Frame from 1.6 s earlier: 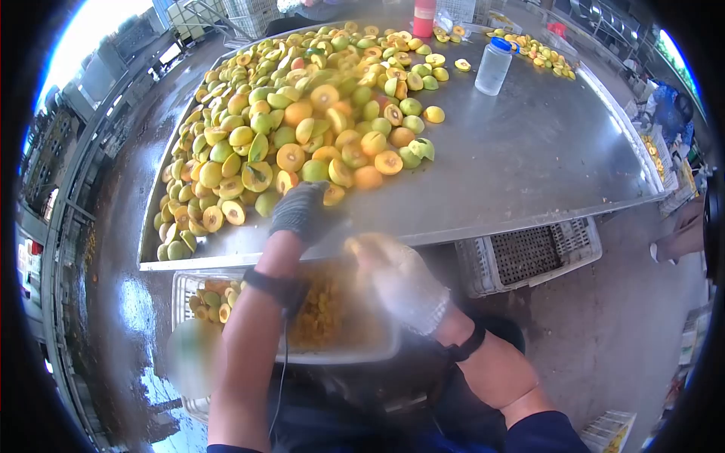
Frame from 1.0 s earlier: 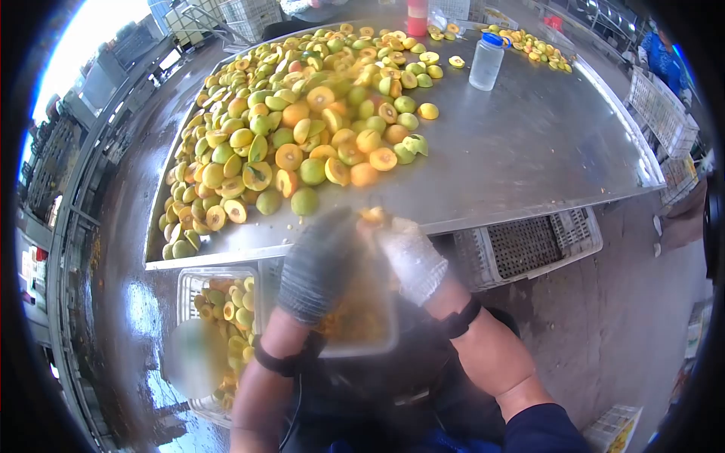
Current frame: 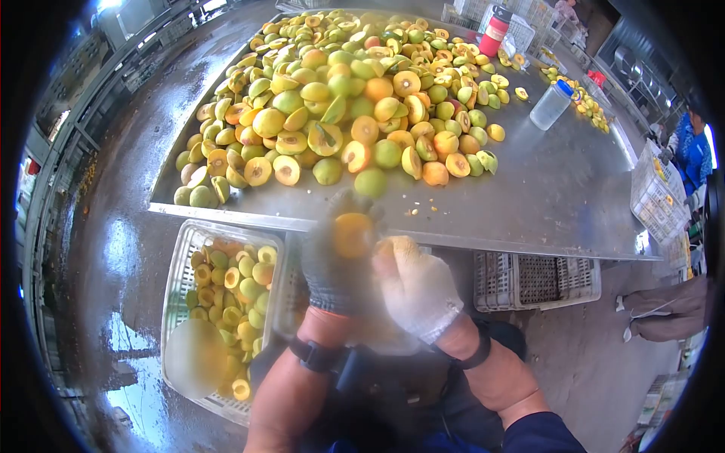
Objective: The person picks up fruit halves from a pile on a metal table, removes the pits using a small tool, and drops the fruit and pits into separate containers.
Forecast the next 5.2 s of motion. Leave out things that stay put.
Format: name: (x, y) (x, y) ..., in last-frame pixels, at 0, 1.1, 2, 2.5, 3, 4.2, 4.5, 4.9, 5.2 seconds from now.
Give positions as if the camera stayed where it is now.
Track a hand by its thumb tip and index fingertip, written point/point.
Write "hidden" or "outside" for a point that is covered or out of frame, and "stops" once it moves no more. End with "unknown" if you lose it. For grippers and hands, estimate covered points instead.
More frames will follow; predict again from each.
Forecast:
small metal pitting tool: (379, 247) hidden hidden hidden (379, 258) (395, 250) (421, 230) (456, 199) (463, 203)
yellow-orange peach half: (352, 234) (358, 244) (369, 250) (357, 240) (329, 236) (372, 259) hidden hidden hidden
left hand: (343, 219)/(356, 194) (374, 254)/(363, 226) (378, 238)/(374, 235) (337, 212)/(359, 218) (340, 221)/(339, 205) (370, 269)/(367, 255) (338, 275)/(330, 271) (254, 266)/(242, 240) (369, 174)/(359, 141)
right hand: (381, 259)/(384, 245) (359, 278)/(373, 274) (368, 264)/(364, 283) (358, 278)/(368, 271) (379, 283)/(376, 238) (394, 278)/(400, 228) (418, 250)/(428, 217) (449, 215)/(443, 198) (460, 218)/(456, 202)

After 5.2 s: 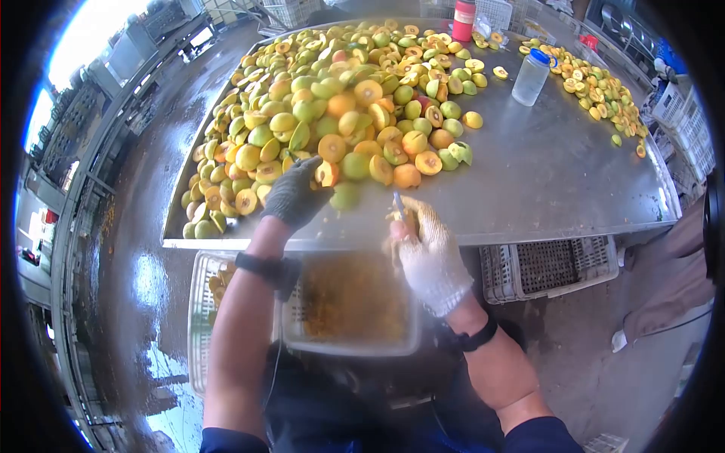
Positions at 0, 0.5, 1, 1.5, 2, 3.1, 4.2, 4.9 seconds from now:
small metal pitting tool: (399, 207) (427, 209) (411, 216) (382, 223) (388, 208) (349, 234) (335, 243) (323, 248)
red-blushed peach half: (326, 173) (339, 199) (356, 211) (360, 237) (350, 245) (327, 240) (327, 248) (321, 244)
left hand: (329, 191)/(318, 162) (320, 188)/(322, 170) (358, 216)/(351, 191) (335, 229)/(350, 214) (341, 246)/(332, 215) (307, 240)/(306, 207) (323, 246)/(317, 225) (305, 233)/(311, 214)
right hand: (394, 223)/(395, 207) (421, 221)/(417, 217) (401, 219)/(400, 221) (372, 234)/(373, 239) (372, 224)/(370, 227) (332, 245)/(335, 239) (329, 270)/(321, 251) (312, 267)/(322, 253)

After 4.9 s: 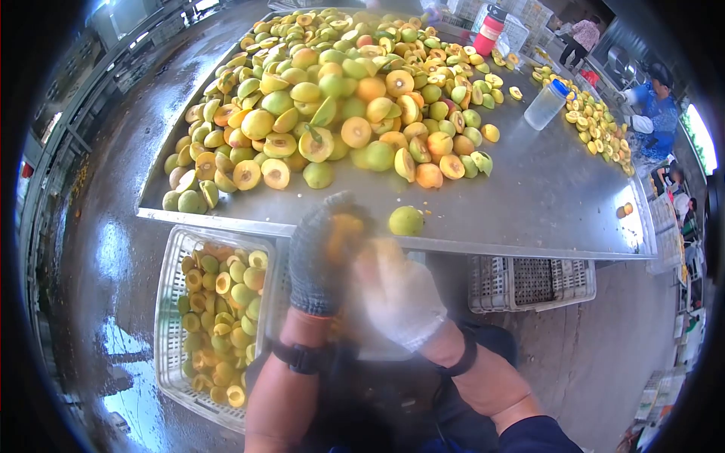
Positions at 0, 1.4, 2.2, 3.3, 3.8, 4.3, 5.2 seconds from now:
red-blushed peach half: (343, 236) (356, 239) (360, 245) (369, 244) (382, 259) (385, 264) (355, 266)
left hand: (347, 222)/(348, 201) (377, 242)/(368, 225) (372, 243)/(367, 227) (358, 224)/(361, 218) (376, 244)/(378, 235) (381, 248)/(384, 242) (344, 244)/(361, 233)
right hand: (357, 265)/(368, 248) (377, 261)/(374, 273) (362, 276)/(373, 279) (372, 263)/(375, 269) (378, 279)/(377, 294) (385, 282)/(382, 295) (397, 311)/(394, 305)

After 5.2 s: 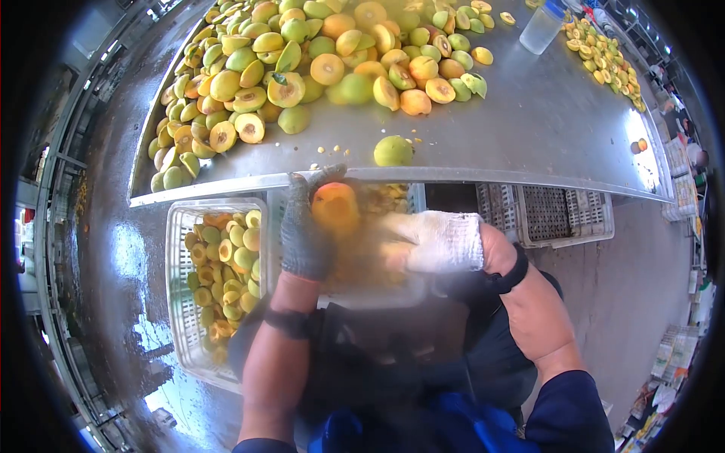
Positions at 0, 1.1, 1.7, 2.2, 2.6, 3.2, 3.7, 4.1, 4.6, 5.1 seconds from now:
small metal pitting tool: hidden (337, 170) (350, 155) (337, 186) hidden hidden hidden hidden hidden hidden
red-blushed peach half: (335, 207) (212, 274) (212, 274) (212, 274) (212, 274) hidden hidden hidden hidden hidden
green peach half: (393, 152) (325, 196) (347, 191) (321, 183) (320, 181) (329, 196) (331, 196) (336, 195) (340, 196) (337, 185)
left hand: (314, 183)/(336, 170) (307, 195)/(300, 162) (346, 184)/(343, 167) (298, 170)/(319, 141) (289, 172)/(310, 145) (345, 210)/(338, 188) (343, 203)/(333, 182) (359, 211)/(335, 183) (343, 193)/(344, 180) (340, 175)/(337, 155)
right hand: (384, 252)/(384, 246) (326, 188)/(309, 185) (354, 169)/(360, 143) (333, 212)/(343, 193) (322, 209)/(335, 201) (326, 226)/(341, 228) (319, 236)/(330, 239) (327, 236)/(339, 237) (334, 231)/(342, 236) (341, 214)/(354, 213)

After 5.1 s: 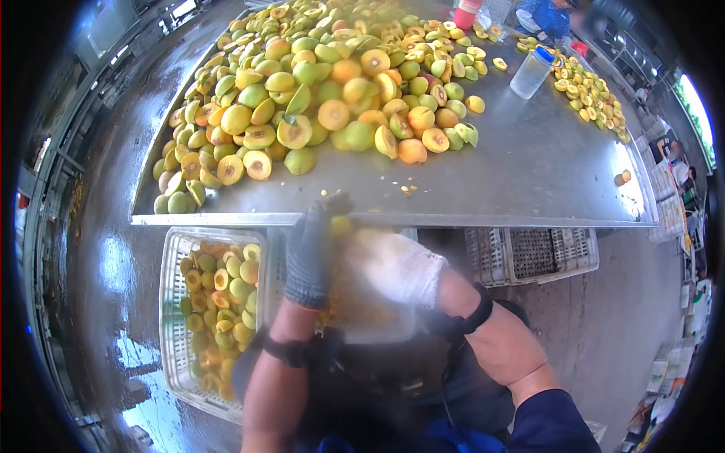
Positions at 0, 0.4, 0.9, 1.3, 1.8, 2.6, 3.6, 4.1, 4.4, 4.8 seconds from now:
small metal pitting tool: hidden hidden (334, 259) (325, 206) (248, 147) (292, 202) hidden hidden hidden hidden
green peach half: (341, 228) (327, 230) (308, 232) hidden hidden hidden hidden hidden hidden hidden
orange peach half: (257, 165) (257, 165) (257, 165) (257, 165) (247, 171) (270, 210) (341, 197) (345, 214) stops
left hand: (347, 219)/(345, 201) (366, 240)/(372, 240) (265, 209)/(310, 196) (211, 228)/(205, 212) (218, 229)/(217, 215) (258, 210)/(265, 190) (318, 179)/(335, 163) (348, 211)/(349, 196) (367, 215)/(353, 197) (339, 194)/(354, 187)
right hand: (347, 255)/(357, 254) (350, 271)/(346, 283) (340, 288)/(339, 280) (319, 235)/(333, 205) (243, 168)/(260, 155) (267, 224)/(277, 223) (354, 227)/(364, 215) (350, 252)/(359, 247) (357, 236)/(362, 246) (353, 229)/(359, 256)

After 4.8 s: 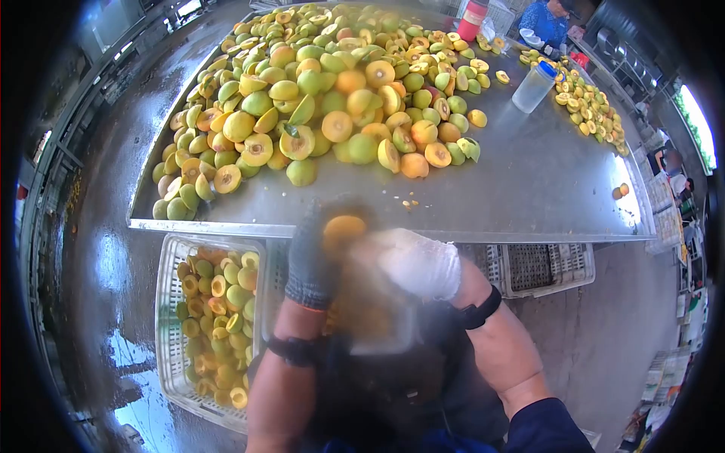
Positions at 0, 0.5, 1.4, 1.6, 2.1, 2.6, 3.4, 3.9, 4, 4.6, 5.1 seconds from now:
small metal pitting tool: hidden hidden (381, 262) (374, 222) (280, 170) (308, 208) (361, 214) (345, 212) (343, 211) (343, 234) (345, 229)
yellow peach half: (256, 149) (256, 149) (256, 149) (256, 149) (256, 149) (324, 232) (338, 220) (351, 222) (353, 220) (323, 219) (335, 214)
left hand: (344, 212)/(357, 203) (348, 219)/(345, 212) (343, 243)/(344, 224) (311, 262)/(305, 242) (232, 241)/(225, 235) (313, 236)/(299, 210) (333, 210)/(337, 188) (344, 223)/(335, 191) (352, 225)/(337, 193) (318, 209)/(320, 185) (310, 208)/(323, 183)
right hand: (357, 247)/(361, 273) (352, 252)/(352, 268) (378, 287)/(374, 279) (363, 245)/(374, 221) (286, 192)/(289, 170) (304, 227)/(297, 204) (354, 239)/(363, 212) (352, 232)/(345, 204) (351, 232)/(347, 205) (345, 246)/(351, 238) (336, 243)/(352, 242)

